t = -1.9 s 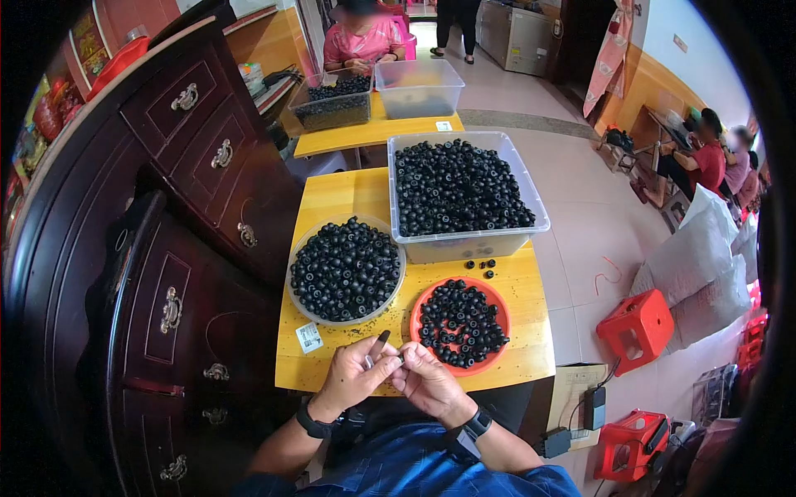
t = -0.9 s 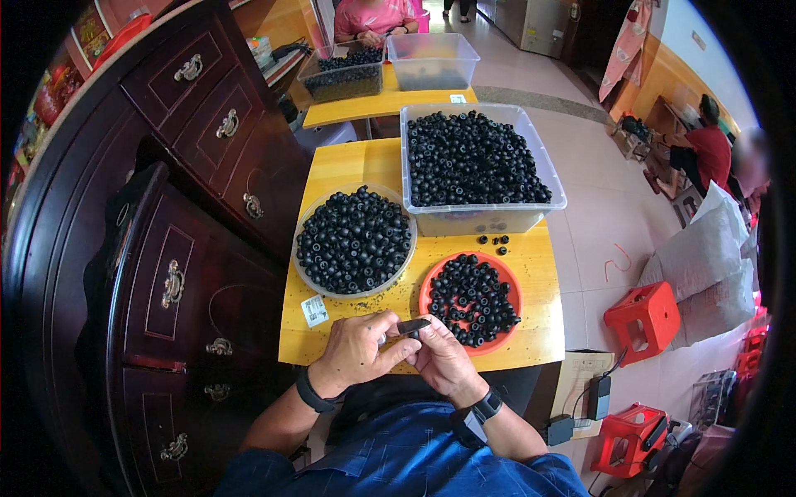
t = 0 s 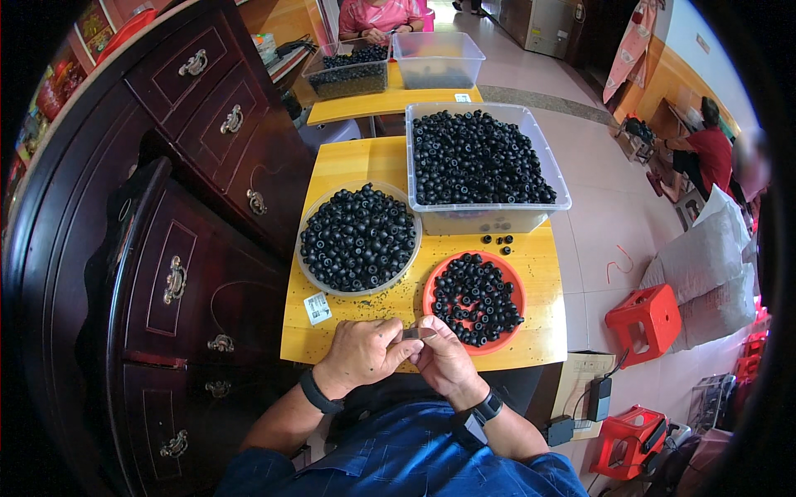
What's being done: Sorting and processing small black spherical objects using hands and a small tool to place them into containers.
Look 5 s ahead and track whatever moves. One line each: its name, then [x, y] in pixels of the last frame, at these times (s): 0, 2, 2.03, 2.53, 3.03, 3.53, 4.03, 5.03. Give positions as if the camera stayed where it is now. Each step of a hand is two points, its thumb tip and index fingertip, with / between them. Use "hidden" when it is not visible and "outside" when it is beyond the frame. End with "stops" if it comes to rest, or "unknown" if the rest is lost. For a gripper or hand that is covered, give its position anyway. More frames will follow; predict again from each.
small metal knife: [412, 333] [418, 325] [422, 322] [425, 311] [419, 307] [414, 309] stops
left hand: [421, 345]/[393, 342] [421, 341]/[409, 314] [424, 339]/[411, 314] [434, 329]/[414, 319] [425, 327]/[408, 318] [422, 327]/[406, 319] stops
right hand: [426, 323]/[419, 327] [465, 316]/[488, 287] [465, 315]/[489, 286] [456, 311]/[483, 280] [456, 307]/[472, 285] [448, 309]/[464, 287] [445, 304]/[457, 285] [448, 295]/[460, 281]

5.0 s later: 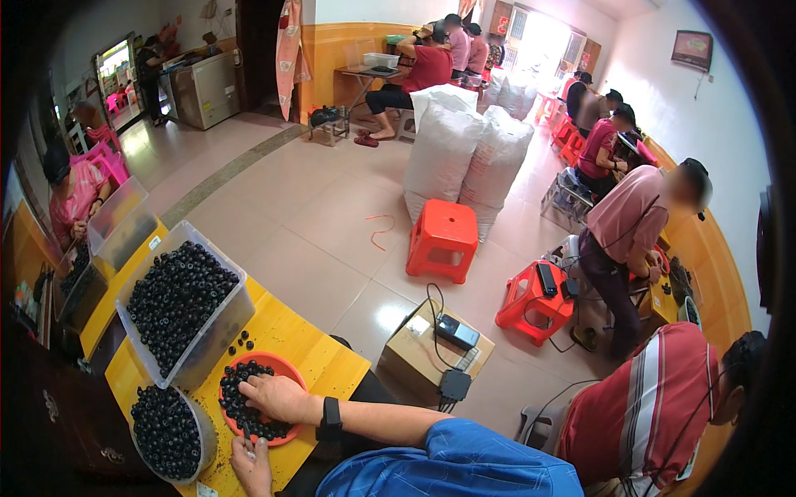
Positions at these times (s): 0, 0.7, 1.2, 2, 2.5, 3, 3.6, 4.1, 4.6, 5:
handful of black plastic beads: hidden hidden hidden hidden hidden [294, 396] [284, 422] [280, 430] [283, 446] [282, 449]
left hand: [262, 440]/[253, 445] [261, 441]/[252, 448] [262, 441]/[253, 450] [260, 443]/[252, 448] [263, 443]/[253, 447] [272, 441]/[258, 442] [278, 443]/[258, 431] [273, 442]/[258, 432] [266, 445]/[253, 445] [260, 451]/[245, 441]
right hand: [254, 408]/[251, 392] [253, 410]/[252, 397] [242, 396]/[244, 385] [252, 419]/[254, 406] [263, 419]/[263, 406] [270, 358]/[267, 372] [269, 392]/[250, 401] [265, 403]/[253, 412] [257, 432]/[259, 433] [255, 434]/[255, 442]

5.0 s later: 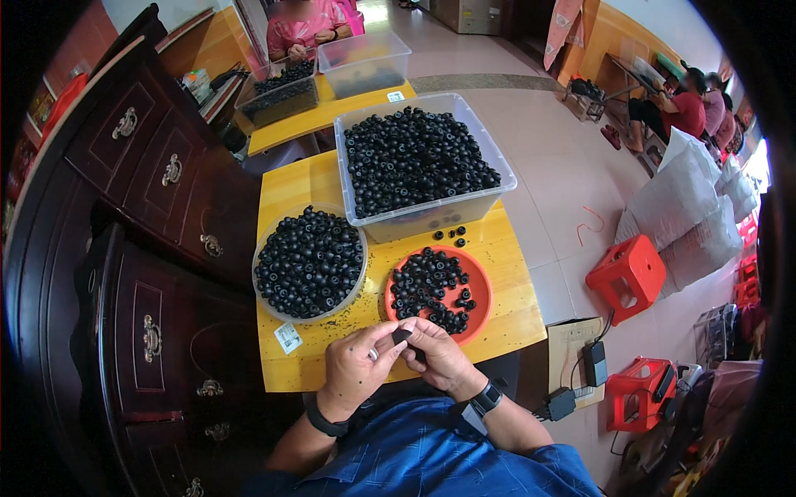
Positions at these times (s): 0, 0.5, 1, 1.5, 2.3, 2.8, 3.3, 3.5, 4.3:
small metal knife: [392, 339] [385, 347] [389, 325] [398, 330] [391, 337] [307, 223] [381, 333] [395, 345] [394, 350]
handful of black plastic beads: [419, 354] [416, 346] [419, 345] [420, 353] [412, 354] [410, 342] [402, 348] stops
left hand: [401, 343]/[396, 326] [398, 345]/[390, 333] [397, 341]/[385, 337] [417, 349]/[393, 340] [403, 346]/[393, 330] [316, 236]/[300, 240] [386, 346]/[384, 319] [388, 355]/[389, 332] [387, 353]/[388, 339]
right hand: [407, 324]/[399, 330] [415, 315]/[404, 319] [420, 316]/[407, 323] [413, 323]/[406, 330] [407, 324]/[398, 331] [414, 312]/[392, 316] [404, 322]/[383, 318] [401, 326]/[380, 322] [399, 323]/[386, 326]

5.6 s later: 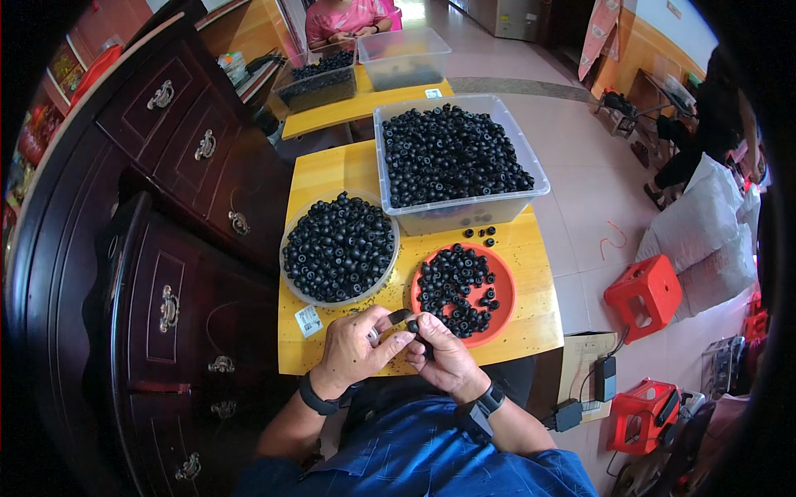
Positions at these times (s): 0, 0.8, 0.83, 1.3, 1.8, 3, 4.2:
small metal knife: [391, 321] [411, 328] [411, 328] [389, 319] [390, 324] [407, 335] [405, 349]
left hand: [410, 335]/[388, 327] [419, 341]/[394, 335] [419, 341]/[395, 335] [406, 334]/[405, 324] [399, 338]/[394, 326] [406, 340]/[403, 327] [408, 334]/[408, 325]
right hand: [426, 317]/[414, 322] [419, 321]/[414, 321] [419, 321]/[414, 321] [419, 318]/[416, 324] [412, 322]/[408, 328] [417, 321]/[396, 321] [422, 319]/[410, 314]

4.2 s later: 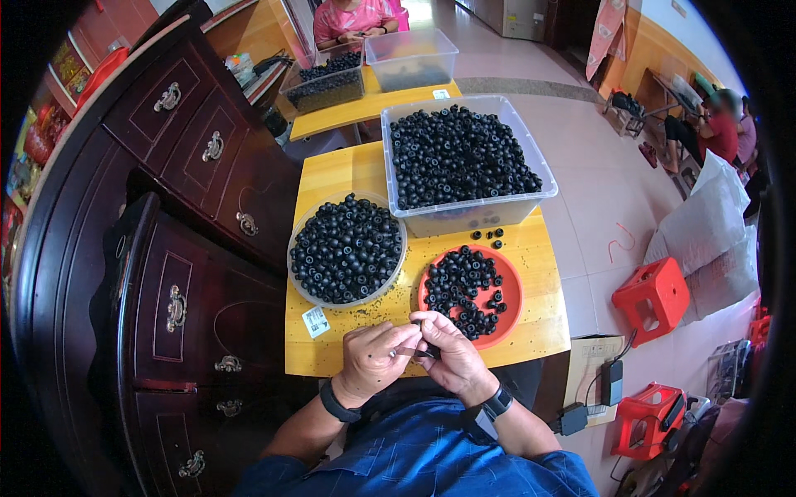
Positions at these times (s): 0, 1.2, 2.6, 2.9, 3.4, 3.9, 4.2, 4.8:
small metal knife: [410, 352] [416, 331] [311, 264] [385, 334] [400, 342] [398, 332] [405, 331] [413, 336]
left hand: [414, 336]/[414, 328] [423, 346]/[400, 332] [325, 273]/[320, 266] [389, 344]/[389, 326] [407, 345]/[416, 324] [410, 343]/[395, 335] [416, 347]/[396, 333] [418, 347]/[397, 345]
right hand: [429, 322]/[417, 317] [425, 326]/[420, 323] [424, 327]/[407, 331] [412, 334]/[400, 334] [419, 333]/[413, 330] [426, 330]/[416, 325] stops

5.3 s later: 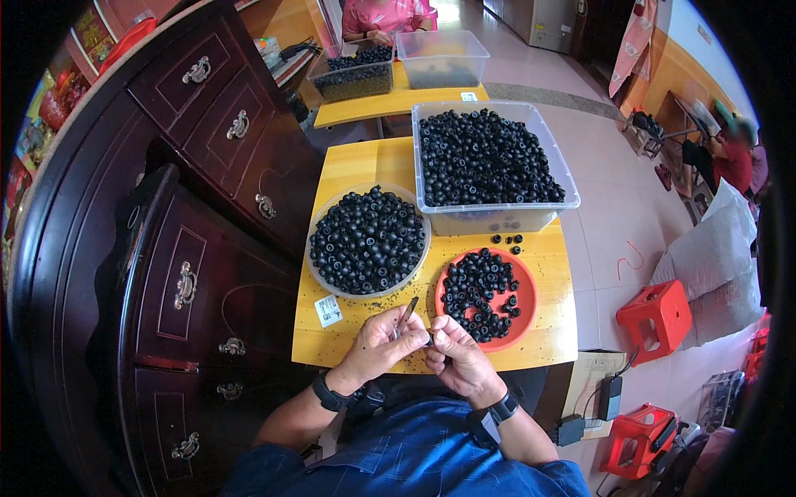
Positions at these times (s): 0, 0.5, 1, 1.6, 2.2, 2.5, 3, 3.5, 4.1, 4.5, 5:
small metal knife: [405, 317] [408, 326] [366, 204] [387, 287] [434, 334] [429, 328] [420, 324] [456, 317] [465, 316] [452, 329] [409, 350]
handful of black plastic beads: [446, 359] [447, 360] [443, 348] [438, 347] [444, 355] [450, 357] [463, 357] [484, 345] [480, 347] [469, 355] [442, 368]
left hand: [426, 335]/[423, 337] [427, 341]/[428, 339] [373, 225]/[355, 225] [401, 296]/[395, 288] [431, 342]/[432, 331] [433, 342]/[426, 332] [447, 337]/[451, 330] [469, 334]/[457, 312] [475, 333]/[456, 315] [461, 343]/[436, 333] [419, 365]/[395, 361]
right hand: [441, 333]/[438, 329] [442, 331]/[438, 326] [438, 327]/[430, 317] [440, 323]/[426, 319] [439, 331]/[425, 322] [443, 331]/[433, 330] [461, 328]/[454, 329] [489, 312]/[476, 314] [480, 314]/[475, 319] [465, 324]/[463, 330] [438, 335]/[434, 344]

